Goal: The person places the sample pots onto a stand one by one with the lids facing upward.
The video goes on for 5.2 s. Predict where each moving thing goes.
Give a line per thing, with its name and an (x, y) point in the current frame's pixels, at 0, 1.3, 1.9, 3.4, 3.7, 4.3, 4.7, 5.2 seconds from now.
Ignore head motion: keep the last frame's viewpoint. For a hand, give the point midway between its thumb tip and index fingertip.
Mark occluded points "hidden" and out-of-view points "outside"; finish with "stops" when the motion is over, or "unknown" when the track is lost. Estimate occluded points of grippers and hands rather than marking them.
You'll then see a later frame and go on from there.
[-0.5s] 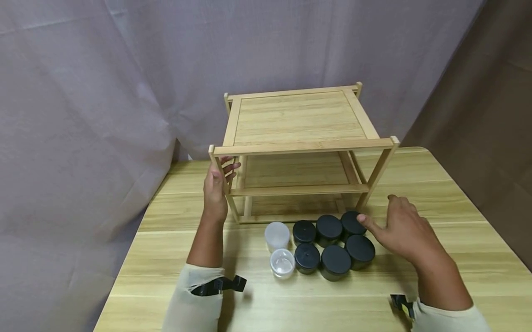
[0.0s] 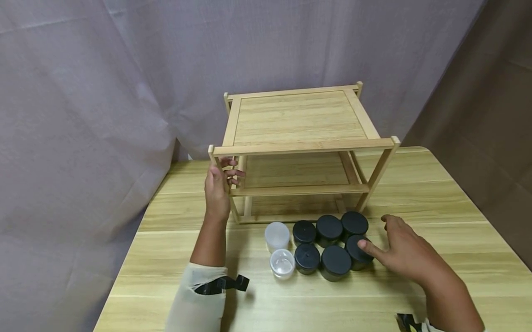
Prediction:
black pot with black lid: (358, 252) (360, 252) (361, 252) (366, 250) (366, 247) (369, 240) (370, 234) (374, 222)
left hand: (233, 161) (235, 169) (234, 172) stops
right hand: (379, 226) (366, 253) (363, 254) (368, 250) (370, 245) (372, 239) (373, 233) (378, 221)

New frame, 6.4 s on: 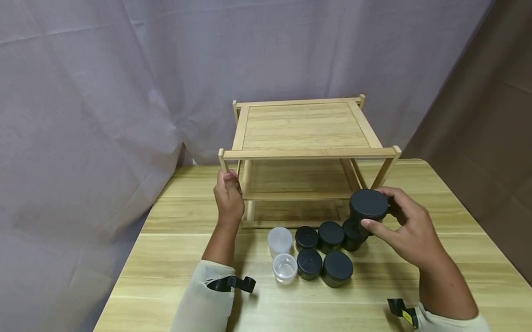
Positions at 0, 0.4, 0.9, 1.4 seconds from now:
black pot with black lid: (367, 211) (364, 206) (361, 195) (348, 185)
right hand: (375, 208) (374, 202) (371, 189) (356, 178)

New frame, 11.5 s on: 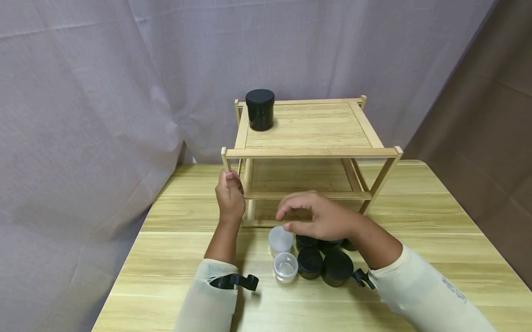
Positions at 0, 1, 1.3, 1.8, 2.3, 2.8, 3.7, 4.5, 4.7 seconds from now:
black pot with black lid: (350, 245) (350, 245) (350, 245) (350, 245) (350, 245) (351, 233) (357, 239) (364, 236) (366, 235)
right hand: (290, 224) (311, 229) (318, 230) (330, 227) (340, 229) (348, 233) (357, 239) (367, 232) (369, 230)

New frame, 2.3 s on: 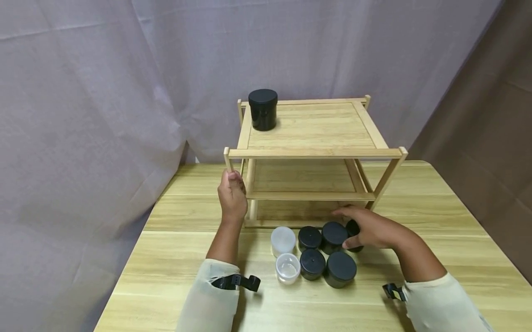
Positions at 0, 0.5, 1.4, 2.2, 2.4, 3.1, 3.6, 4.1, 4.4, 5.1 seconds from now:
black pot with black lid: (354, 233) (355, 235) (361, 241) (368, 238) (370, 237) (370, 235) (373, 233) (375, 231) (374, 231) (372, 226)
right hand: (343, 230) (351, 234) (361, 240) (370, 234) (372, 232) (373, 230) (375, 228) (378, 225) (377, 225) (376, 218)

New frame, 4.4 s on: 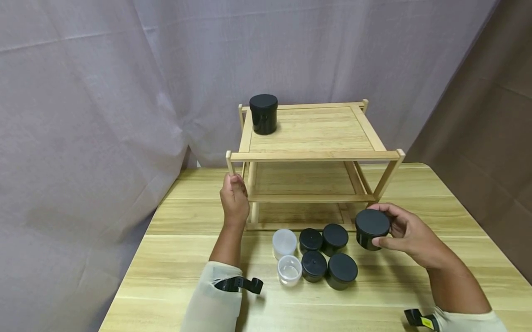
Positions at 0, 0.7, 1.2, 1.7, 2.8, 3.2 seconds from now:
black pot with black lid: (372, 229) (370, 224) (368, 219) (369, 210) (371, 182) (370, 172)
right hand: (377, 226) (375, 219) (373, 214) (375, 206) (380, 176) (379, 165)

